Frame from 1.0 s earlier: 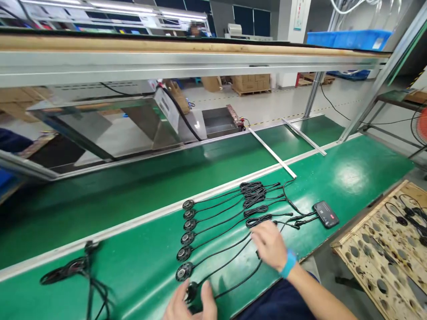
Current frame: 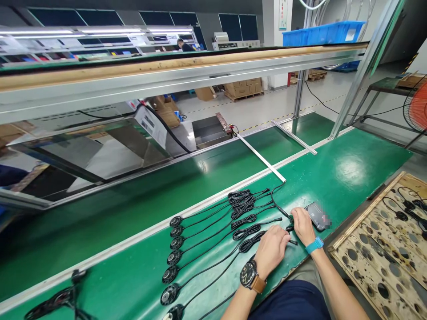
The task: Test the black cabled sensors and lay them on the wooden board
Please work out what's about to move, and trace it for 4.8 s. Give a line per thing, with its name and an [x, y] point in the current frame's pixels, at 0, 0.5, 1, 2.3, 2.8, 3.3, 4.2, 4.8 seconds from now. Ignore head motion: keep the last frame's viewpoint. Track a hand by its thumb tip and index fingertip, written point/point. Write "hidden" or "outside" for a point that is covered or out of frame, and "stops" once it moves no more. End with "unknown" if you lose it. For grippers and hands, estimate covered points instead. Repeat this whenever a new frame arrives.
small round metal test disc: [168, 317] [168, 317] [168, 317] [168, 317] outside outside hidden hidden
left hand: [286, 233]/[288, 237] [282, 229]/[284, 231] [284, 226]/[286, 227] [167, 317]/outside outside outside outside outside

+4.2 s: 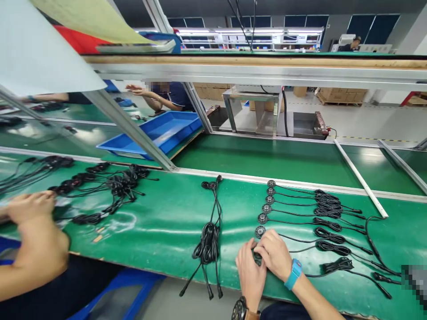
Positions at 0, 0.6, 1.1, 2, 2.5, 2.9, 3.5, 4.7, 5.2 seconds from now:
black cabled round sensor: [330, 236] [330, 236] [330, 236] [330, 236] [326, 245] [325, 231] [331, 233] [333, 249] [333, 237]
left hand: [260, 252]/[254, 240] [262, 250]/[254, 240] [264, 251]/[256, 238] [374, 268]/[368, 258] [372, 255]/[368, 260] [374, 250]/[375, 254] [384, 256]/[385, 260] [273, 236]/[261, 223] [266, 239]/[262, 227]
right hand: [257, 244]/[257, 251] [255, 230]/[258, 234] [256, 236]/[261, 236] [387, 250]/[376, 249] [400, 251]/[385, 245] [400, 251]/[386, 243] [394, 251]/[381, 245] [420, 300]/outside unknown

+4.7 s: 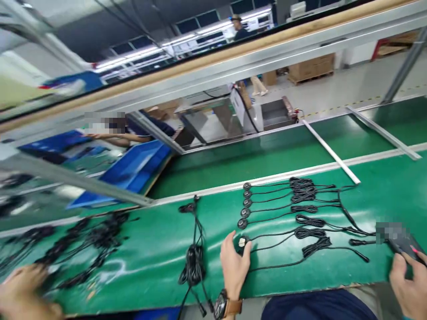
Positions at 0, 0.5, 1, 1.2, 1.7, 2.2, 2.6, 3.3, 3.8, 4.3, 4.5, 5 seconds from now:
small round metal test disc: [242, 242] [240, 243] [241, 242] [241, 242] [236, 224] [237, 224] [238, 225] [239, 221] stops
black cabled round sensor: [309, 233] [308, 222] [307, 223] [306, 223] [303, 224] [304, 222] [307, 218] [302, 218] stops
black cabled round sensor: [310, 220] [310, 220] [310, 220] [310, 220] [310, 220] [310, 220] [310, 220] [310, 220] [310, 220] [301, 206] [302, 207] [305, 206]
black tester lead with connector: [348, 216] [348, 216] [348, 216] [348, 216] [348, 216] [348, 216] [348, 216] [344, 208] [346, 212] [346, 207] stops
left hand: [247, 241]/[235, 232] [243, 245]/[237, 235] [241, 246]/[235, 236] [241, 246]/[235, 236] [239, 246]/[235, 235] [240, 245]/[237, 234] [245, 242]/[241, 234] [332, 235]/[335, 227] [340, 223]/[338, 229] [337, 206]/[342, 207] [339, 211]/[344, 214] [344, 214]/[347, 217]

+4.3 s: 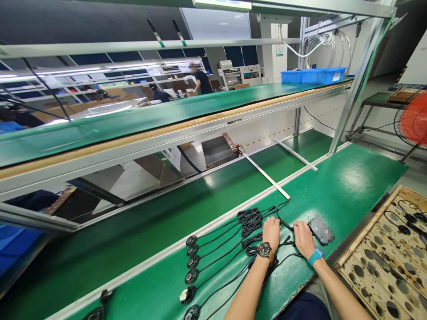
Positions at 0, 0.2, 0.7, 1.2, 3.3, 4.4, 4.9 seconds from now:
left hand: [278, 226]/[282, 226] [280, 230]/[284, 231] [283, 232]/[286, 233] [283, 234]/[284, 238] [192, 298]/[179, 291] [191, 301]/[186, 289] [190, 300]/[186, 289]
right hand: [296, 227]/[293, 227] [294, 231]/[290, 230] [292, 235]/[286, 233] [290, 235]/[285, 234] [282, 249]/[283, 239] [183, 272]/[185, 279] [182, 275]/[181, 283]

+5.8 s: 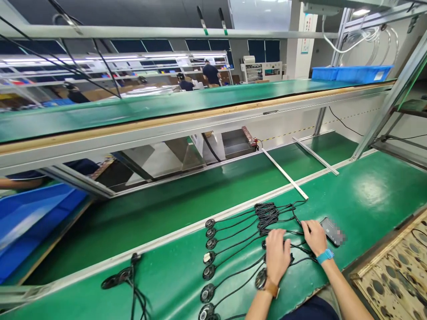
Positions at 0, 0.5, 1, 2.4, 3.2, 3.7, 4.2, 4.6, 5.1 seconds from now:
small round metal test disc: [207, 258] [207, 258] [207, 258] [207, 258] [207, 258] [210, 255] [211, 258] [210, 250] [208, 241]
black cabled round sensor: [267, 222] [267, 222] [267, 224] [273, 224] [273, 228] [272, 228] [271, 228] [269, 229] [267, 231]
left hand: [286, 239]/[287, 232] [292, 226]/[294, 229] [295, 227]/[297, 228] [303, 231]/[305, 232] [214, 260]/[201, 256] [214, 257]/[206, 250] [214, 261]/[205, 253] [209, 264]/[204, 254] [211, 264]/[204, 255]
right hand: [302, 223]/[301, 227] [308, 223]/[304, 221] [310, 221]/[305, 218] [306, 225]/[301, 223] [334, 245]/[335, 241] [333, 248]/[333, 238] [308, 238]/[310, 231] [207, 260]/[205, 263] [204, 236]/[207, 242]

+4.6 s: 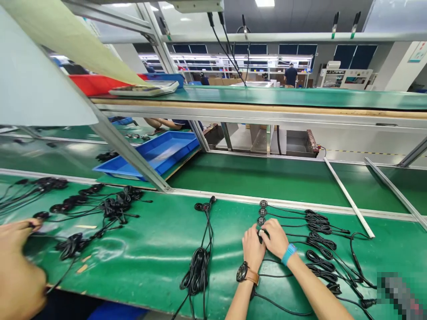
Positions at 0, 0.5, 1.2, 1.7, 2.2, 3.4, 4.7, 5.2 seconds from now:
black tester lead with connector: [356, 260] [356, 260] [356, 260] [354, 257] [353, 258] [352, 261] [348, 249] [348, 249]
left hand: [260, 236]/[258, 225] [261, 237]/[258, 226] [264, 235]/[261, 230] [307, 242]/[306, 235] [350, 260]/[348, 266] [351, 247]/[350, 249] [355, 256]/[357, 260] [355, 256]/[357, 260]
right hand: [264, 232]/[261, 233] [264, 211]/[263, 217] [264, 225]/[262, 217] [365, 262]/[360, 260] [371, 263]/[362, 257] [385, 264]/[376, 257] [368, 254]/[360, 247] [369, 256]/[360, 248]

